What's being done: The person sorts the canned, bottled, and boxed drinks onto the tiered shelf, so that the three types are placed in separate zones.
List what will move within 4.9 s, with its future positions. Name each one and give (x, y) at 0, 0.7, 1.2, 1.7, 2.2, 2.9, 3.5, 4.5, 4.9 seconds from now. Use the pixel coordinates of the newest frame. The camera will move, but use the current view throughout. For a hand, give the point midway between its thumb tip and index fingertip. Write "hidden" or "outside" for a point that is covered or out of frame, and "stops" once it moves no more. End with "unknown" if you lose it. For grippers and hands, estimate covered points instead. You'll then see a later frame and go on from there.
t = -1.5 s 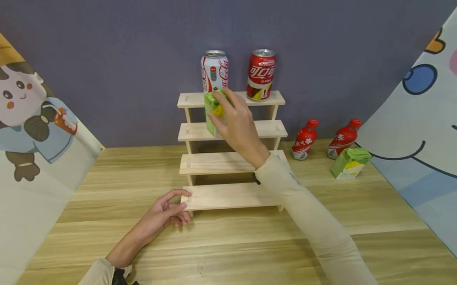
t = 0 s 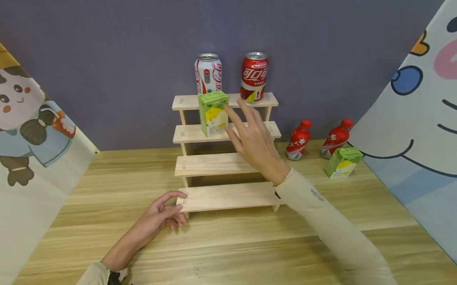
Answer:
right hand: (227, 117) (254, 139) (281, 147) (312, 146) (337, 145) (348, 154) (347, 157) (342, 154) (342, 154)

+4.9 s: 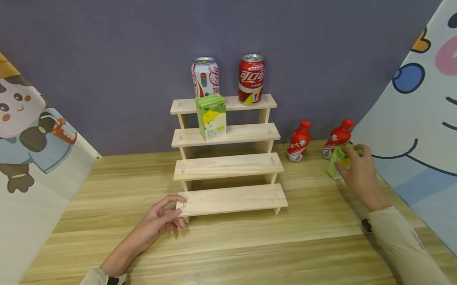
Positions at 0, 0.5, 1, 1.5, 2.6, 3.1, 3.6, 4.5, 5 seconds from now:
green juice carton: (342, 162) (342, 162) (336, 158) (331, 155) (317, 141) (301, 131) (280, 121) (254, 115) (254, 115)
right hand: (344, 155) (344, 154) (338, 151) (332, 147) (317, 137) (301, 124) (276, 112) (250, 103) (250, 108)

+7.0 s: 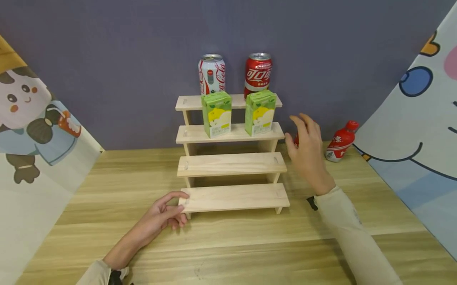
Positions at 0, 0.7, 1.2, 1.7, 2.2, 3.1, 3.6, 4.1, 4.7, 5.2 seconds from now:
red drink bottle: (297, 141) (297, 141) (301, 142) (300, 141) (300, 141) (300, 141) (301, 139) (299, 132) (303, 125) (306, 126)
right hand: (292, 125) (309, 127) (308, 130) (308, 131) (308, 131) (308, 131) (308, 129) (308, 123) (311, 116) (314, 119)

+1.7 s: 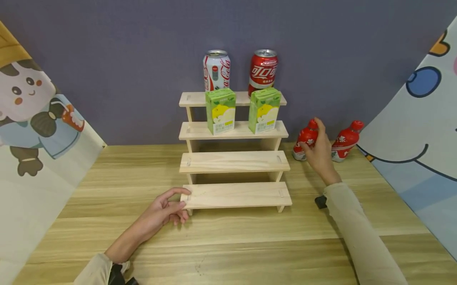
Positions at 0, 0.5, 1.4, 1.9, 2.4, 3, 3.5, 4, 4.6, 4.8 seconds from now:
red drink bottle: (306, 139) (305, 139) (305, 140) (306, 137) (305, 130) (309, 123) (312, 124) (300, 127) (268, 132) (256, 136)
right hand: (312, 130) (312, 130) (312, 130) (312, 128) (312, 121) (316, 115) (319, 118) (304, 120) (271, 126) (257, 128)

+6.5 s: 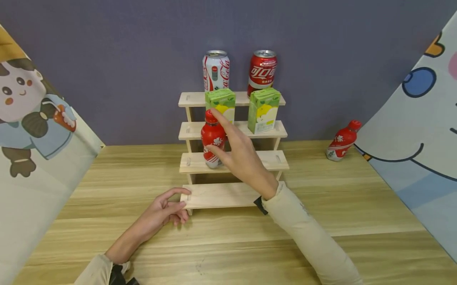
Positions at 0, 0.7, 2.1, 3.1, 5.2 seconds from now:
right hand: (210, 129) (223, 131) (298, 118) (349, 114) (351, 130)

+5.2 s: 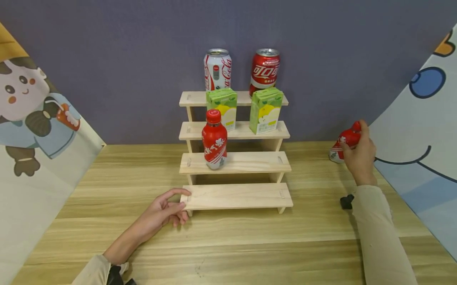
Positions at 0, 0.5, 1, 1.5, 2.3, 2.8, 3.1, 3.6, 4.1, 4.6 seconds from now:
red drink bottle: (346, 142) (343, 134) (330, 137) (322, 137) (319, 134) (318, 137) (309, 137) (283, 140) (267, 141) (265, 140)
right hand: (356, 131) (351, 122) (335, 127) (329, 126) (324, 126) (324, 129) (316, 130) (288, 132) (270, 131) (268, 129)

